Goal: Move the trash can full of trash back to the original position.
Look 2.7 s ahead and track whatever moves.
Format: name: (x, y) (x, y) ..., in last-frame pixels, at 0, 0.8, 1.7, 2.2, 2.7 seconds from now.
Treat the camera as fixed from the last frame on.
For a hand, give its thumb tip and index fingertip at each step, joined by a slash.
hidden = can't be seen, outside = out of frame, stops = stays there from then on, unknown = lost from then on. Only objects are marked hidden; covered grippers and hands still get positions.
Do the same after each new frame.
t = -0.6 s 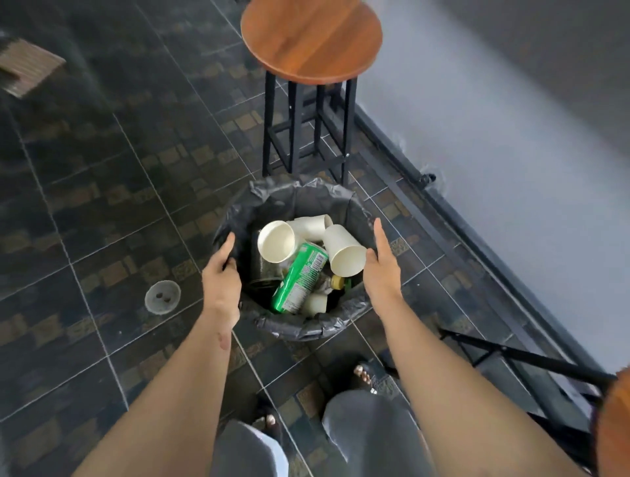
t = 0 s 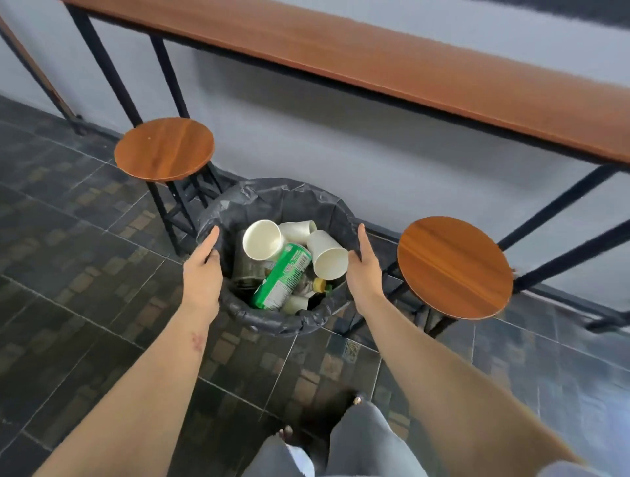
trash can with black liner, full of trash: (281, 256) (539, 391) outside outside outside
left hand: (215, 251)/(218, 228) (467, 349)/(474, 324) outside outside outside/(616, 276)
right hand: (356, 252)/(364, 223) outside outside outside outside

